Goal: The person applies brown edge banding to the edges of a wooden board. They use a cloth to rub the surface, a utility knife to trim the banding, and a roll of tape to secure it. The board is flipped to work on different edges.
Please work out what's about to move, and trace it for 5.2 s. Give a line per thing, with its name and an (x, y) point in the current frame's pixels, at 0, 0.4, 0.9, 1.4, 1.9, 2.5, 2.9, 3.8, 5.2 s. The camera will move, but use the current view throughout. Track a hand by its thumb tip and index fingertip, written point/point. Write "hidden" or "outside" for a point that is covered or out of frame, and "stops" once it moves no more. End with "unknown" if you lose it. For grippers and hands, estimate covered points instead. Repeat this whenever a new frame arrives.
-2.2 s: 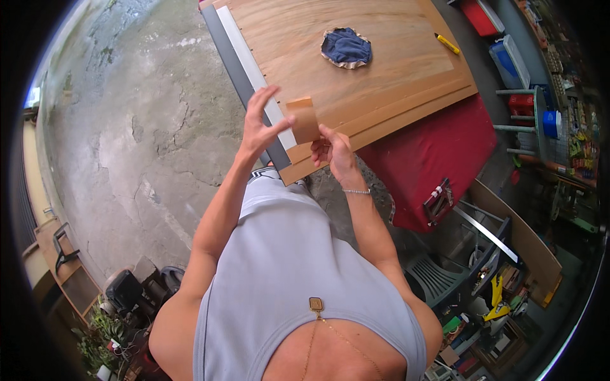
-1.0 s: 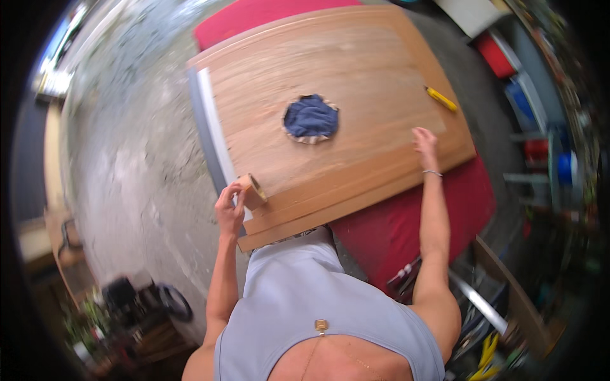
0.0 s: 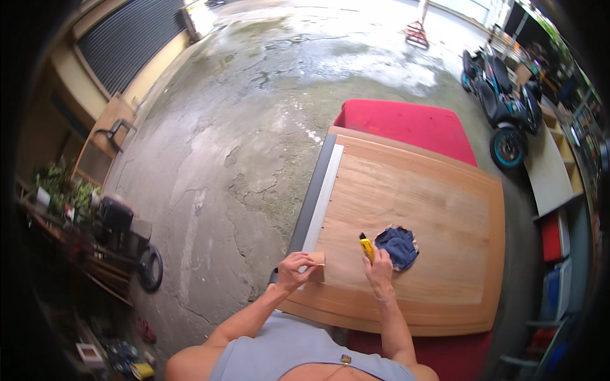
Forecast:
roll of brown tape: (315, 267) (302, 266) (272, 279) (303, 207) (324, 161) (325, 152) (325, 151) (328, 157) (304, 231)
left hand: (314, 267)/(313, 263) (296, 260)/(294, 257) (271, 236)/(270, 233) (314, 166)/(313, 165) (334, 142)/(334, 135) (335, 140)/(336, 137) (336, 139)/(337, 137) (344, 127)/(339, 131) (357, 133)/(343, 138)
right hand: (368, 258)/(377, 247) (305, 280)/(317, 260) (272, 282)/(279, 285) (296, 208)/(302, 205) (324, 156)/(326, 157) (322, 148)/(326, 152) (322, 148)/(327, 152) (317, 159)/(323, 161) (301, 228)/(303, 229)

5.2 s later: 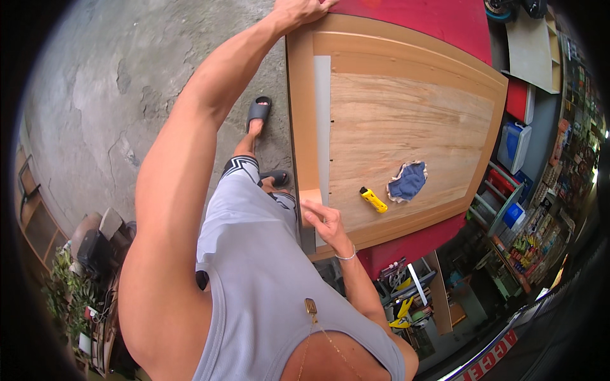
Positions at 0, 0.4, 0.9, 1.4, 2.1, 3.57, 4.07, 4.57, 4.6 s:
roll of brown tape: (311, 210) (310, 218) (309, 213) (309, 213) (310, 215) (312, 268) stops
left hand: (334, 1)/(305, 8) (334, 2)/(304, 10) (335, 1)/(304, 9) (338, 2)/(314, 5) (337, 90)/(310, 55) unknown
right hand: (307, 212)/(305, 202) (305, 198)/(298, 201) (312, 179)/(298, 195) (315, 176)/(298, 194) (300, 226)/(309, 211) (309, 261)/(311, 260) (308, 259)/(309, 260) (307, 254)/(308, 255) (306, 254)/(308, 254)

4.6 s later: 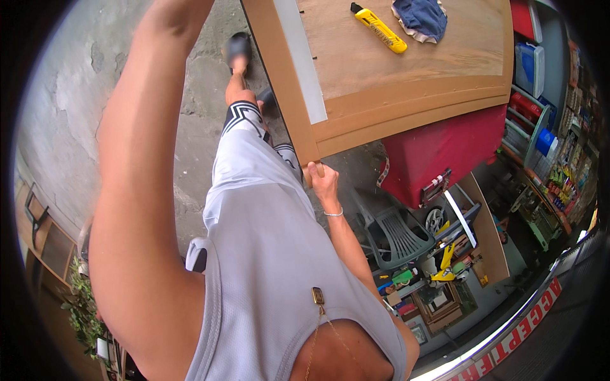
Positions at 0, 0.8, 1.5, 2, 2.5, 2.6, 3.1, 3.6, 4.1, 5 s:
roll of brown tape: (312, 175) (316, 160) (315, 166) (315, 171) stops
yellow utility knife: (379, 29) (379, 29) (379, 29) (374, 85) (308, 181) (299, 172) (297, 154) (297, 153) (288, 155) (277, 170)
left hand: outside (306, 14)/outside unknown
right hand: (307, 163)/(311, 168) (300, 154)/(314, 149) (366, 66)/(386, 55) (384, 88)/(385, 82) (309, 176)/(309, 176) (299, 166)/(297, 169) (293, 148)/(306, 149) (293, 148)/(305, 149) (283, 150)/(296, 151) (289, 159)/(287, 162)

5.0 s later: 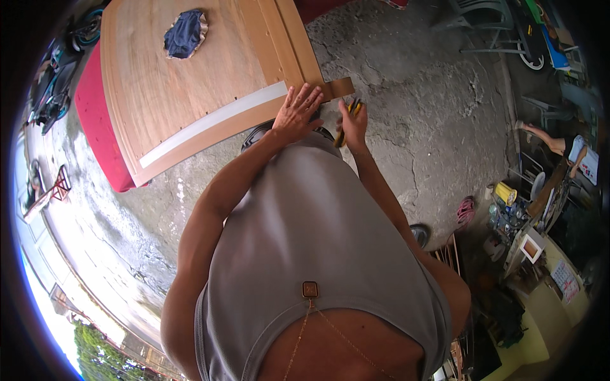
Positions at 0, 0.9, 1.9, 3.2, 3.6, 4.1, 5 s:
roll of brown tape: (342, 88) (285, 24) outside stops
yellow utility knife: (350, 117) (271, 39) (209, 86) (210, 67) stops
blue cloth with striped trim: (186, 33) (186, 33) (186, 33) (339, 20) hidden hidden (335, 23)
left hand: (320, 123)/(321, 94) (282, 138)/(280, 111) (148, 180)/(151, 178) (147, 159)/(160, 160) (150, 151)/(161, 157) (153, 149)/(150, 159) (162, 114)/(147, 115)
right hand: (341, 104)/(347, 106) (275, 43)/(267, 33) (208, 96)/(200, 84) (350, 13)/(344, 9) (337, 41)/(340, 37) (331, 39)/(347, 38) (334, 30)/(338, 26)

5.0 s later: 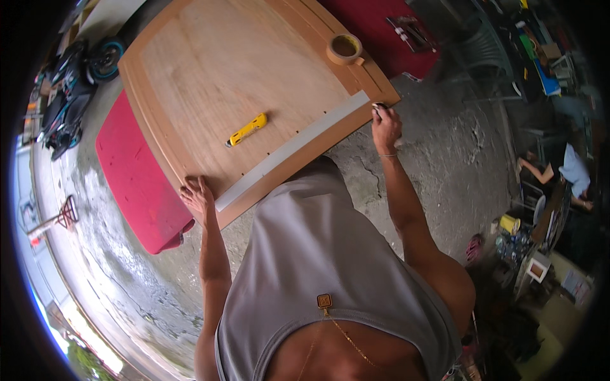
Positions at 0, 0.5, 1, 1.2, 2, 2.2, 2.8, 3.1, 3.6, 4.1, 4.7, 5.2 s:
blue cloth with striped trim: (379, 108) (373, 100) (376, 99) (392, 88) (329, 134) (305, 149) (248, 192) (226, 209) (213, 218) (225, 208) (214, 214) (221, 212)
left hand: (203, 178)/(186, 178) (202, 172)/(184, 175) (203, 171)/(185, 175) (203, 171)/(186, 174) (210, 174)/(191, 164) (212, 173)/(191, 164) stops
right hand: (376, 112)/(379, 108) (373, 102)/(375, 98) (376, 101)/(378, 98) (390, 91)/(392, 86) (326, 136)/(329, 132) (304, 152)/(306, 148) (251, 195)/(251, 189) (233, 212)/(231, 206) (221, 221)/(218, 217) (231, 210)/(230, 206) (223, 216)/(220, 213) (226, 211)/(228, 206)

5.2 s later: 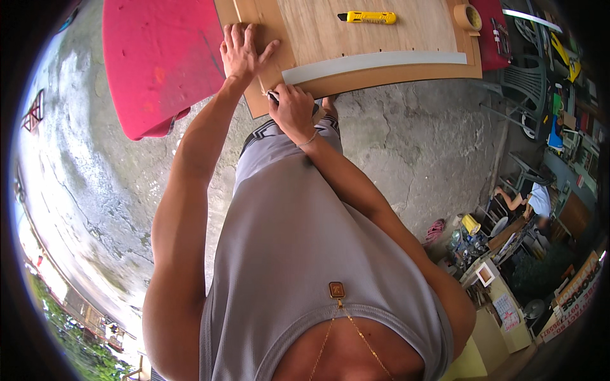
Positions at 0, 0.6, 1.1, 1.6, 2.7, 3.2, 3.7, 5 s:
blue cloth with striped trim: (274, 96) (314, 84) (361, 75) (406, 71) (456, 74) (469, 74) (476, 74) (437, 98)
left hand: (277, 44)/(254, 25) (275, 45)/(254, 25) (274, 46)/(252, 26) (272, 48)/(251, 28) (269, 50)/(249, 30) (267, 50)/(247, 30) (265, 52)/(246, 31) (273, 50)/(250, 30)
right hand: (271, 99)/(277, 94) (308, 84)/(316, 83) (355, 73)/(363, 73) (400, 68)/(406, 72) (451, 68)/(455, 72) (466, 68)/(468, 72) (473, 69)/(475, 71) (438, 70)/(441, 70)

